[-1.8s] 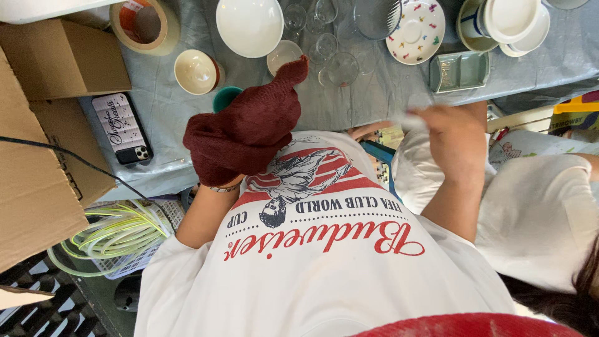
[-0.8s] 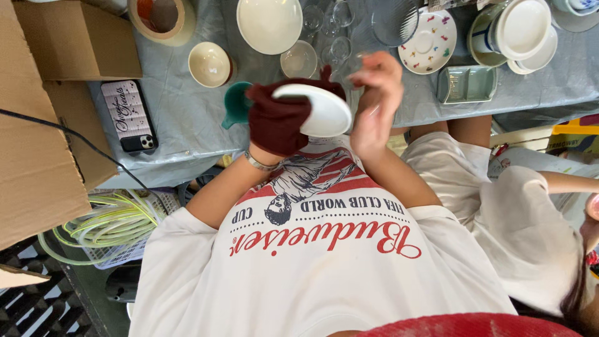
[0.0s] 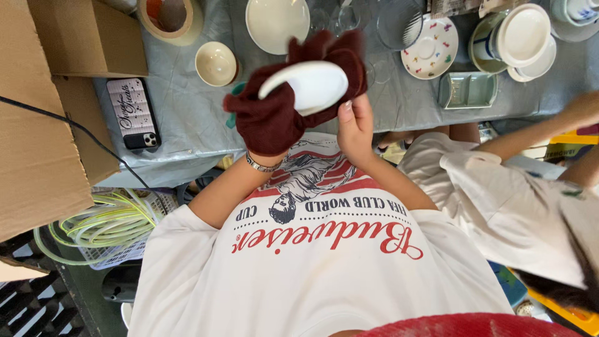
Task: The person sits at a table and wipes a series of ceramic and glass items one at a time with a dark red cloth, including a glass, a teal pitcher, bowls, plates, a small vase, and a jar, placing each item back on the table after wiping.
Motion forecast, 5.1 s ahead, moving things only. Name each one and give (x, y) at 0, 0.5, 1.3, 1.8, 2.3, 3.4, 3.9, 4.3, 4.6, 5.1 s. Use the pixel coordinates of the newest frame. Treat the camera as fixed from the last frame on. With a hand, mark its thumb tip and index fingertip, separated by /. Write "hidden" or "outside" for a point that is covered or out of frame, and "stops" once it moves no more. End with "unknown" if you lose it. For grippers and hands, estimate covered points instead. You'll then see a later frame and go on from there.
dark red cloth: (276, 112) (304, 114) (281, 118) (288, 126) (278, 125) (235, 124) (226, 127) (229, 130) (273, 105) (276, 105)
small white dish: (307, 88) (324, 90) (308, 93) (328, 110) (319, 122) (319, 112) (319, 112) (319, 112) (319, 112) hidden
small cream ceramic vase with blue motif: hidden hidden hidden hidden hidden hidden hidden hidden (452, 34) (308, 90)
left hand: (295, 105)/(286, 83) (332, 125)/(327, 91) (327, 120)/(316, 79) (322, 117)/(314, 99) (308, 137)/(310, 112) (273, 129)/(262, 92) (261, 144)/(250, 112) (265, 151)/(256, 118) (310, 128)/(326, 98) (306, 82)/(308, 63)
right hand: (343, 107)/(347, 79) (339, 122)/(356, 107) (323, 107)/(338, 76) (327, 111)/(333, 87) (329, 117)/(326, 105) (342, 115)/(348, 93) outside unknown

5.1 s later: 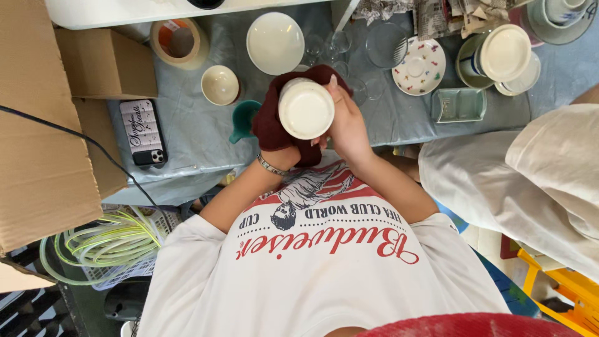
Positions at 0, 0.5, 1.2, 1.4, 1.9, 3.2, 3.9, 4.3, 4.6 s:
dark red cloth: (276, 122) (272, 124) (316, 126) (311, 120) (317, 136) (278, 129) (323, 154) (317, 141) (301, 148)
small cream ceramic vase with blue motif: (306, 108) (305, 112) (345, 89) (342, 74) (357, 91) (318, 99) (344, 104) (335, 104) (328, 129)
left hand: (303, 100)/(305, 83) (320, 102)/(311, 75) (341, 115)/(327, 80) (338, 109)/(322, 64) (341, 118)/(341, 77) (295, 127)/(284, 103) (331, 146)/(338, 134) (338, 140)/(339, 114) (308, 131)/(315, 118)
right hand: (335, 86)/(317, 95) (326, 127)/(320, 114) (351, 116)/(352, 86) (348, 110)/(357, 80) (374, 91)/(346, 74) (367, 94)/(372, 69) (340, 122)/(346, 76) (333, 126)/(340, 83) (330, 160)/(329, 142)

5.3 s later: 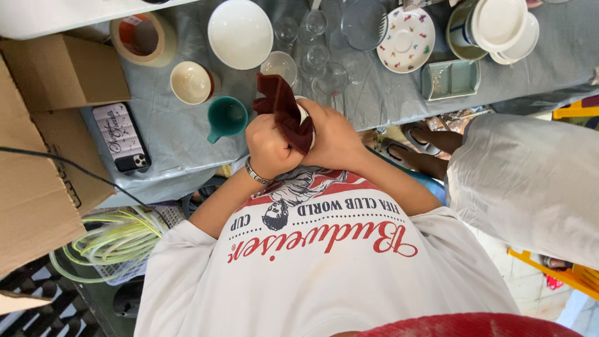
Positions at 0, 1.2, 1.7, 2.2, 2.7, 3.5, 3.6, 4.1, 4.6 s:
dark red cloth: (285, 112) (256, 125) (269, 120) (263, 129) (252, 126) (281, 125) (281, 123) (245, 125) (250, 118)
small cream ceramic vase with blue motif: (303, 126) (351, 106) (351, 107) (351, 107) (351, 107) hidden hidden hidden hidden
blue and white patterned bowl: hidden hidden hidden hidden outside (314, 78) (316, 77) (303, 98) (298, 84)
left hand: (305, 134)/(299, 130) (303, 121)/(302, 96) (323, 137)/(324, 105) (313, 142)/(319, 117) (306, 117)/(305, 96) (316, 109)/(311, 90) (313, 114)/(307, 93) (291, 111)/(277, 83) (297, 110)/(273, 71)
right hand: (293, 155)/(295, 100) (339, 126)/(359, 90) (394, 91)/(399, 84) unknown

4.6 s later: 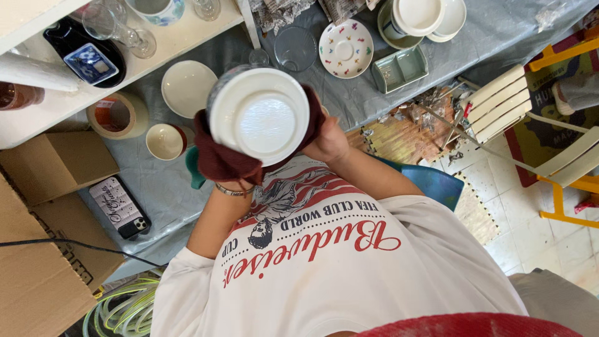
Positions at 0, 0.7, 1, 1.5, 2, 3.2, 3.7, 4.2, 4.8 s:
dark red cloth: (225, 157) (228, 132) (244, 144) (270, 151) (260, 142) (278, 106) (280, 119) (286, 137) (143, 243)
blue and white patterned bowl: (259, 115) (273, 117) (278, 125) (262, 125) (232, 115) (230, 111) (222, 133) (262, 138) (303, 143)
left hand: (264, 138)/(235, 111) (213, 111)/(233, 93) (243, 116)/(265, 109) (284, 151)/(281, 115) (260, 128)/(261, 103) (298, 150)/(296, 134) (321, 162)/(311, 127) (316, 172)/(312, 148) (232, 244)/(222, 210)
right hand: (338, 119)/(288, 92) (323, 107)/(293, 97) (319, 113)/(297, 95) (324, 73)/(303, 74) (297, 114)/(306, 72) (312, 106)/(305, 54) (306, 132)/(287, 72) (329, 135)/(303, 92) (349, 137)/(324, 117)

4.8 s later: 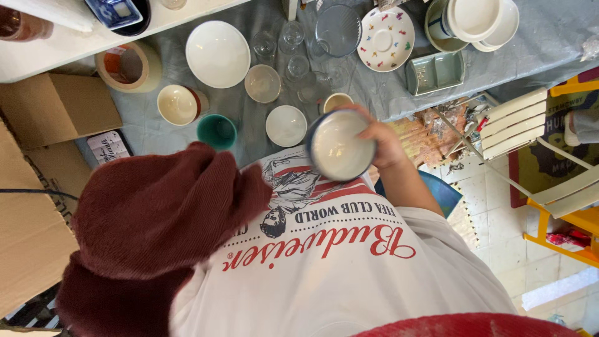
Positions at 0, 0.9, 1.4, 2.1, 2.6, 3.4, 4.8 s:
dark red cloth: (154, 220) (233, 177) (221, 165) (220, 157) (233, 150) (348, 102) (335, 119)
blue and white patterned bowl: (341, 144) (384, 93) stops
white saucer with colorful motifs: (386, 38) (386, 38) (384, 32) (400, 45) (494, 112) (403, 118) (398, 146)
left hand: (244, 233)/(240, 198) (293, 154)/(296, 135) (289, 147)/(293, 133) (286, 138)/(285, 134) (287, 140)/(289, 137) (365, 155)/(377, 117) (341, 154)/(344, 108)
right hand: (367, 134)/(344, 108) (384, 79)/(396, 70) (379, 42)/(417, 25) (419, 40)/(416, 35) (519, 133)/(506, 116) (391, 95)/(380, 89) (367, 134)/(383, 85)

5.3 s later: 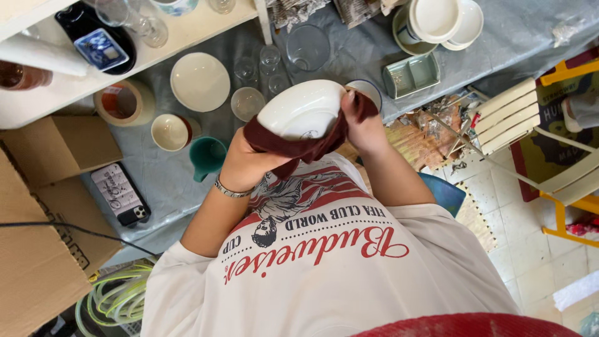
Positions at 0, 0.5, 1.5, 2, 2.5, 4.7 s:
dark red cloth: (299, 145) (285, 126) (268, 139) (226, 186) (207, 210) (210, 176)
white saucer with colorful motifs: (301, 112) (282, 98) (279, 129) (281, 172) (406, 90) (358, 101)
left hand: (294, 154)/(295, 125) (277, 124)/(271, 113) (247, 144)/(242, 120) (270, 176)/(260, 157) (258, 214)/(266, 177) (213, 161)/(230, 132)
right hand: (349, 94)/(329, 88) (312, 92)/(324, 77) (349, 122)/(360, 51) (321, 188)/(309, 163) (415, 118)/(421, 109) outside

